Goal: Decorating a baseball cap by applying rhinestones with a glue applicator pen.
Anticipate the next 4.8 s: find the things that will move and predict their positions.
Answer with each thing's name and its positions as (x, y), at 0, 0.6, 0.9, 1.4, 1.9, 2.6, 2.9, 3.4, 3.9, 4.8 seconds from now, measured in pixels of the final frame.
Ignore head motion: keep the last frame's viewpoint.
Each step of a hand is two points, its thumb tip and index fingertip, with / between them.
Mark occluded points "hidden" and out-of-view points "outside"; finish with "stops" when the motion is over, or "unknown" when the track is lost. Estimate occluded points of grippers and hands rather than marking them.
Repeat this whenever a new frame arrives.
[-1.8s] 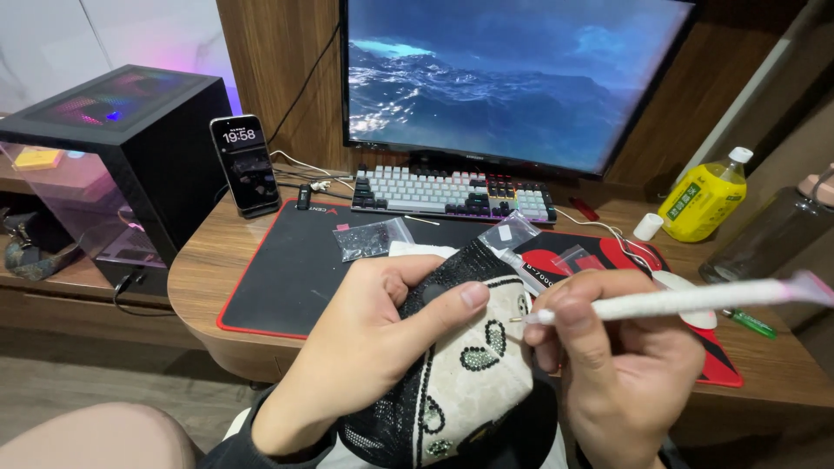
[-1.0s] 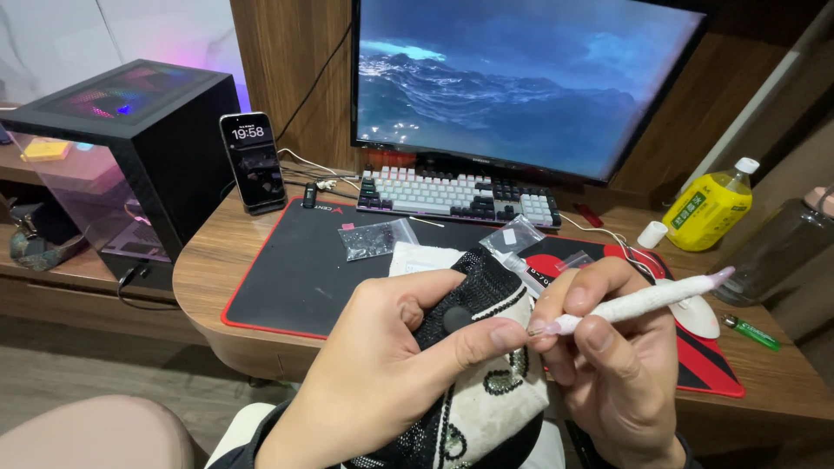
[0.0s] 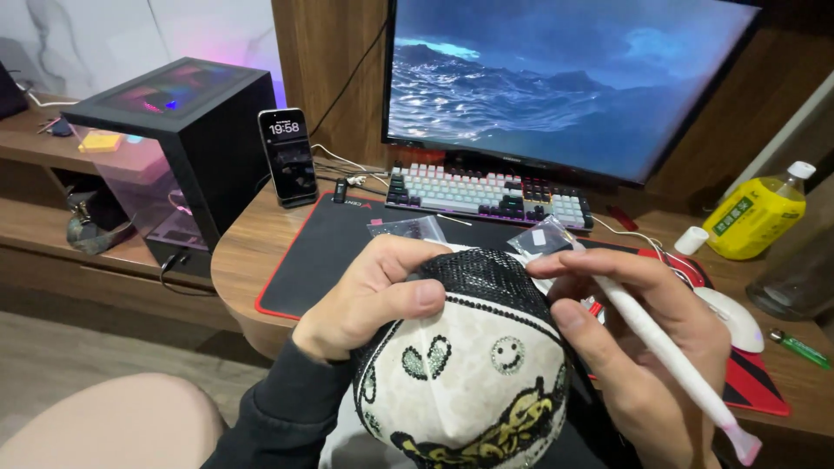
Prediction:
black and cream baseball cap: (463, 371) (457, 348) (429, 291) (395, 292) (349, 305) (384, 291) (420, 318) (330, 250) (295, 259) (288, 259)
white rhinestone picker pen with pink end: (662, 349) (630, 302) (606, 249) (571, 237) (531, 256) (514, 286) stops
B-7000 glue tube: (590, 307) (590, 307) (590, 307) (590, 307) (590, 307) (557, 272) (601, 240) (579, 249) (483, 286) (457, 303)
left hand: (444, 290)/(475, 293) (452, 257)/(442, 278) (439, 225)/(441, 235) (411, 230)/(412, 238) (358, 246)/(353, 263) (398, 229)/(401, 243) (439, 255)/(433, 274) (308, 174)/(314, 179) (256, 203)/(226, 228) (408, 321)/(402, 307)
right hand: (562, 302)/(567, 262) (547, 259)/(555, 224) (538, 231)/(537, 212) (510, 252)/(505, 268) (482, 277)/(482, 275) (553, 286)/(554, 253) (586, 243)/(614, 190) (557, 259)/(564, 213) (475, 300)/(461, 264) (461, 321)/(437, 297)

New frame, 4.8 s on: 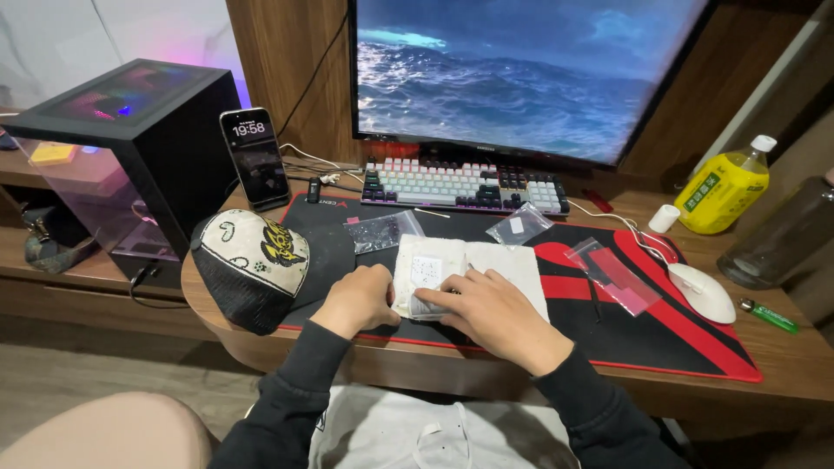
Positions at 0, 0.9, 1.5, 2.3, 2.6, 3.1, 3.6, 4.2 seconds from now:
B-7000 glue tube: (435, 305) (439, 307) (441, 305) (438, 305) (482, 276) (500, 271) (516, 279) (486, 284)
left hand: (393, 320)/(387, 307) (407, 314)/(395, 306) (409, 308)/(393, 303) (406, 310)/(393, 302) (403, 311)/(390, 300) (394, 309)/(387, 305) stops
right hand: (446, 317)/(420, 295) (450, 317)/(426, 297) (454, 313)/(428, 297) (454, 316)/(431, 297) (489, 290)/(468, 262) (514, 290)/(490, 242) (539, 275)/(492, 241) (454, 278)/(458, 282)

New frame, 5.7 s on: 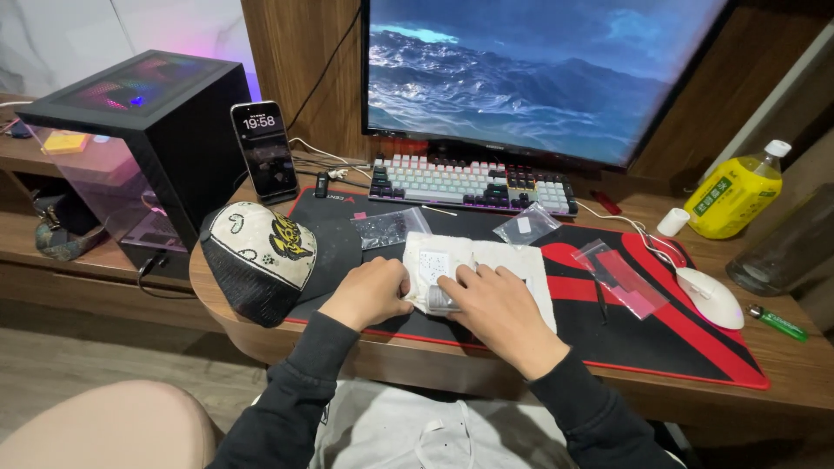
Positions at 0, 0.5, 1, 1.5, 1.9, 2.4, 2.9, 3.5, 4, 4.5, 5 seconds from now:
B-7000 glue tube: (446, 300) (441, 301) (439, 301) (440, 302) (440, 301) (507, 271) (552, 288) (556, 318) (546, 324) (550, 323) (545, 333)
left hand: (403, 305)/(402, 293) (403, 306)/(401, 294) (409, 308)/(404, 296) (413, 310)/(406, 298) (413, 311)/(406, 299) (410, 310)/(400, 298) (410, 285)/(394, 276) (471, 242)/(481, 229) (496, 286)/(501, 276) (497, 293)/(494, 284) (482, 302)/(472, 301)
right hand: (456, 313)/(446, 285) (451, 313)/(435, 277) (446, 315)/(432, 280) (452, 316)/(437, 285) (453, 320)/(440, 289) (495, 288)/(484, 244) (562, 290)/(503, 249) (575, 307)/(482, 267) (522, 363)/(514, 269) (514, 341)/(548, 256) (519, 348)/(539, 268)

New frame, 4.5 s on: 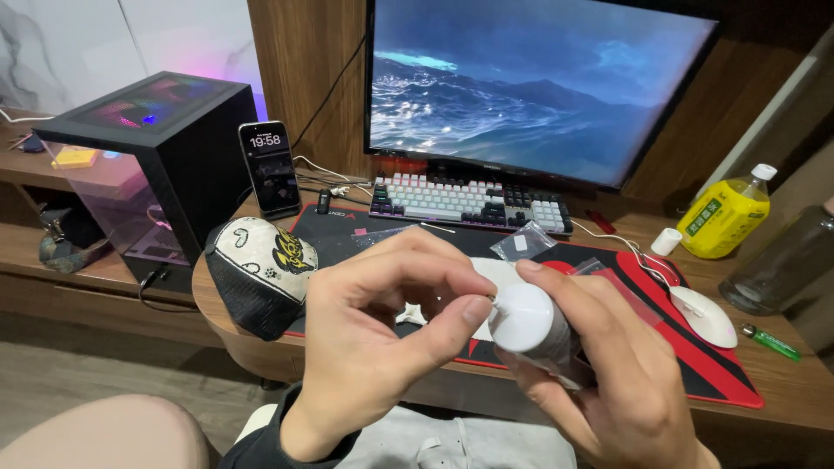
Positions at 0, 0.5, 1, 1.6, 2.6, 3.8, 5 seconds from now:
B-7000 glue tube: (538, 332) (533, 341) (539, 346) (541, 351) (543, 399) (562, 382) (554, 385)
left hand: (486, 301)/(484, 293) (474, 309)/(464, 308) (468, 292)/(460, 297) (484, 306)/(485, 305) (479, 369)/(466, 346) (495, 343)/(497, 337) (459, 336)/(463, 338)
right hand: (505, 349)/(535, 269) (509, 356)/(527, 280) (524, 388)/(501, 295) (526, 398)/(508, 303) (546, 441)/(491, 354) (557, 426)/(503, 334) (539, 434)/(499, 328)

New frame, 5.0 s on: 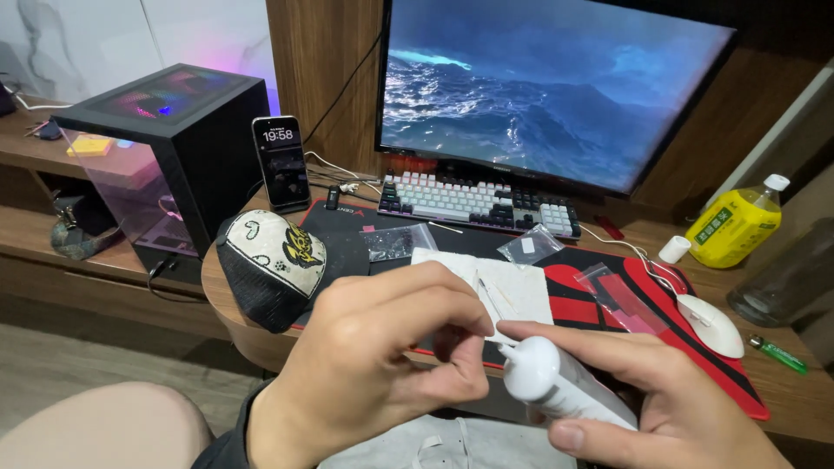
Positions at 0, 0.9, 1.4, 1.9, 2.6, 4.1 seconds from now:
black and cream baseball cap: (284, 264) (284, 264) (284, 264) (284, 264) (294, 267) (488, 269)
B-7000 glue tube: (563, 387) (562, 382) (548, 341) (560, 304) (563, 257) (633, 273)
left hand: (473, 333)/(478, 334) (496, 342)/(506, 346) (474, 294)/(468, 285) (303, 181)/(326, 205) (256, 196)/(254, 234) (401, 217)/(428, 213)
right hand: (547, 435)/(509, 328) (544, 426)/(507, 325) (536, 354)/(480, 298) (536, 302)/(505, 256) (545, 268)/(552, 198) (571, 259)/(596, 228)

